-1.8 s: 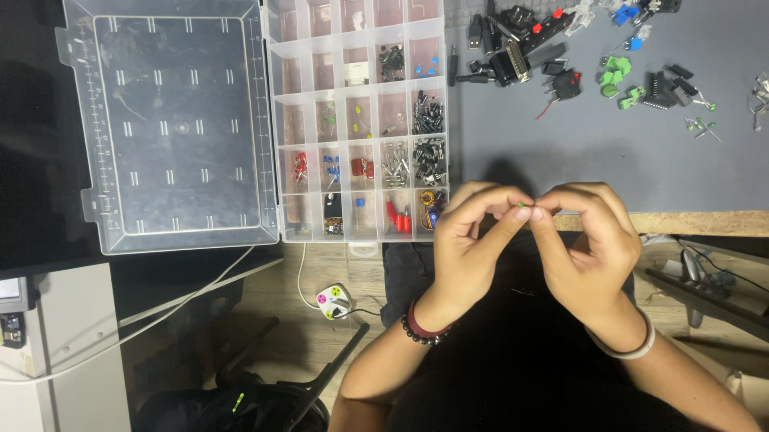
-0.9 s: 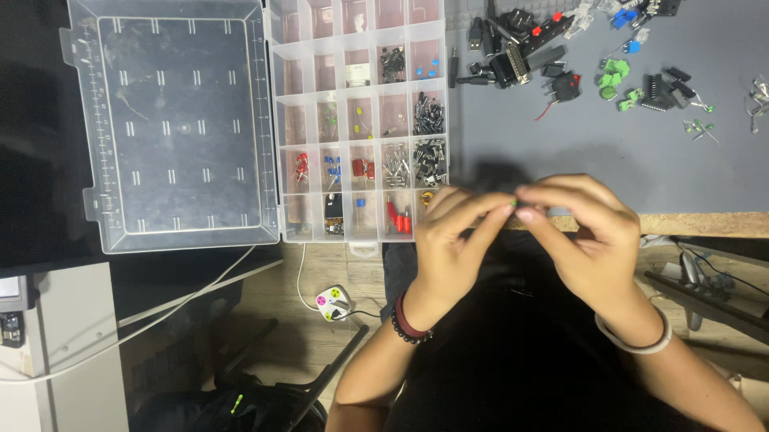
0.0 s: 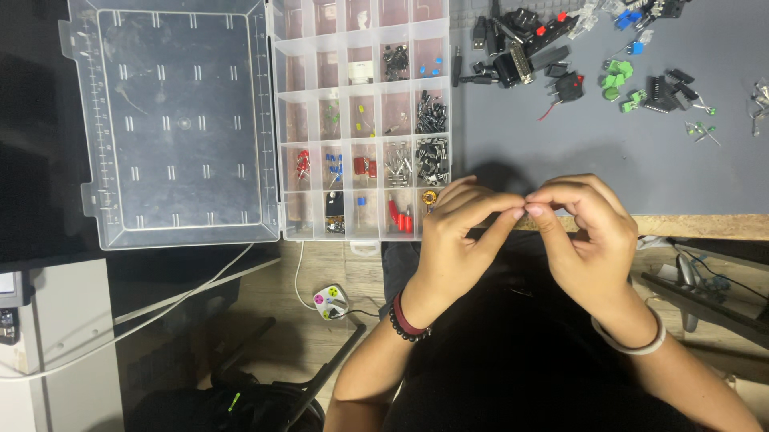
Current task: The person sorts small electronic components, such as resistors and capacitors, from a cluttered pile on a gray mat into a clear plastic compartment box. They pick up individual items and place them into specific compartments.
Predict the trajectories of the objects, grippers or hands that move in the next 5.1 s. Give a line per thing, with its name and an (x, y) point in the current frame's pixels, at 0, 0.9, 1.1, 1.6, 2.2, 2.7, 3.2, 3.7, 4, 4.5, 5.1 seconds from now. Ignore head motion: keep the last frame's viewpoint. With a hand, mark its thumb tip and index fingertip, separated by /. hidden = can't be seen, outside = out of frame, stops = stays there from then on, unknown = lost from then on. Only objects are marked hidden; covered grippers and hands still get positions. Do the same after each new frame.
small green LED: (525, 205) (526, 208) (531, 211) (527, 208) (528, 200) (522, 206) (448, 182) hidden hidden hidden hidden
left hand: (520, 208)/(521, 206) (523, 209)/(521, 207) (522, 212)/(523, 213) (525, 214)/(521, 211) (521, 214)/(519, 209) (515, 213)/(521, 204) (438, 185)/(446, 182) (314, 128)/(326, 140) (327, 131)/(332, 129) (450, 195)/(455, 189) (483, 202)/(485, 198)
right hand: (533, 200)/(534, 200) (536, 202)/(533, 204) (539, 202)/(537, 209) (534, 205)/(533, 209) (544, 199)/(530, 202) (524, 205)/(531, 201) (550, 194)/(556, 170) (591, 178)/(591, 171) (628, 169)/(628, 165) (713, 150)/(721, 138) (699, 138)/(713, 123)

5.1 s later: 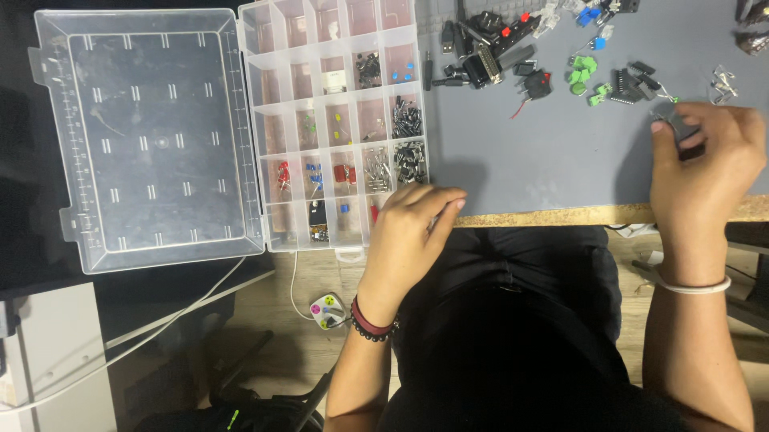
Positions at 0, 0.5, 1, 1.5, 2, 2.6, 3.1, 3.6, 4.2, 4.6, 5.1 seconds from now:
small green LED: (657, 115) (660, 112) (647, 117) (516, 183) (492, 193) (500, 192) (492, 192) (501, 198) (497, 194) (500, 194) (501, 201)
left hand: (459, 202)/(462, 198) (460, 204)/(463, 200) (468, 207)/(471, 203) (502, 199)/(503, 182) (491, 198)/(497, 190) (500, 199)/(500, 197) (494, 192)/(496, 195) (502, 198)/(507, 194) (496, 197)/(499, 200) (503, 202)/(506, 196) (499, 205)/(501, 197)
right hand: (666, 126)/(677, 111) (667, 122)/(665, 111) (655, 121)/(652, 114) (539, 176)/(535, 174) (517, 190)/(512, 186) (517, 195)/(516, 194) (510, 188)/(509, 191) (519, 190)/(517, 195) (515, 196)/(513, 193) (523, 189)/(521, 192) (523, 194)/(522, 196)

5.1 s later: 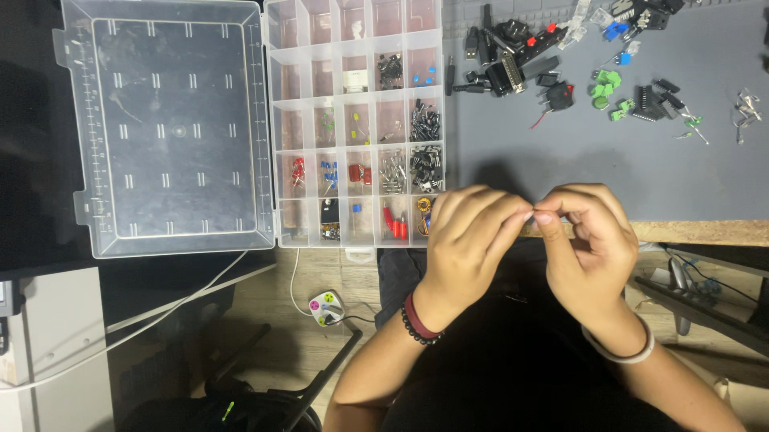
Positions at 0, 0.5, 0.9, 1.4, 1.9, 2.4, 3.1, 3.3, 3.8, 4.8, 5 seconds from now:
small green LED: (533, 214) (528, 219) (502, 190) (317, 120) hidden hidden hidden hidden hidden hidden hidden
green LED with long leads: (696, 128) (696, 128) (696, 128) (696, 128) (696, 128) (697, 132) (532, 190) (520, 194) (521, 195) (524, 210) (523, 210)
left hand: (521, 216)/(523, 208) (517, 215)/(523, 215) (482, 194)/(488, 195) (315, 126)/(314, 119) (365, 159)/(361, 153) (457, 192)/(460, 189) (516, 193)/(520, 183) (509, 191)/(516, 191) (513, 194)/(514, 198) (514, 208)/(522, 199) (515, 209)/(521, 202)
right hand: (544, 205)/(542, 207) (538, 212)/(535, 217) (551, 207)/(551, 197) (596, 187)/(599, 189) (691, 152)/(705, 150) (706, 142)/(703, 140) (537, 193)/(530, 192) (532, 193)/(523, 199) (521, 198)/(526, 199) (534, 204)/(532, 205) (535, 204)/(533, 205)

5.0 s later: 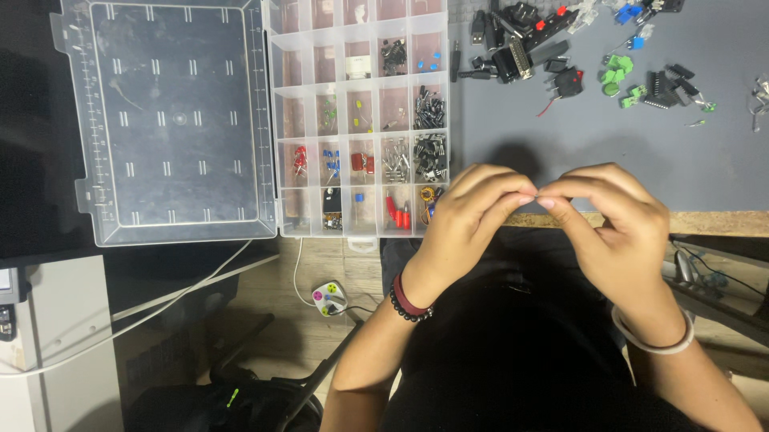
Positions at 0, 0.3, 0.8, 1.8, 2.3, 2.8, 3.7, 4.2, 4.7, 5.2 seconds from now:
green LED with long leads: (536, 196) (536, 195) (537, 199) (536, 206) (537, 206) (536, 212) (536, 218) (528, 209) (505, 185) (526, 207)
left hand: (523, 198)/(530, 190) (526, 197)/(527, 191) (527, 199)/(528, 196) (531, 206)/(526, 202) (531, 210)/(524, 200) (521, 214)/(529, 207) (516, 216)/(529, 210) (511, 210)/(520, 204) (487, 190)/(489, 186) (514, 207)/(518, 201)
right hand: (544, 193)/(542, 194) (539, 196)/(543, 192) (543, 192)/(548, 201) (541, 200)/(546, 207) (549, 202)/(552, 206) (539, 211)/(546, 208) (546, 213)/(543, 210) (538, 204)/(545, 202) (583, 170)/(598, 175) (533, 200)/(542, 200)

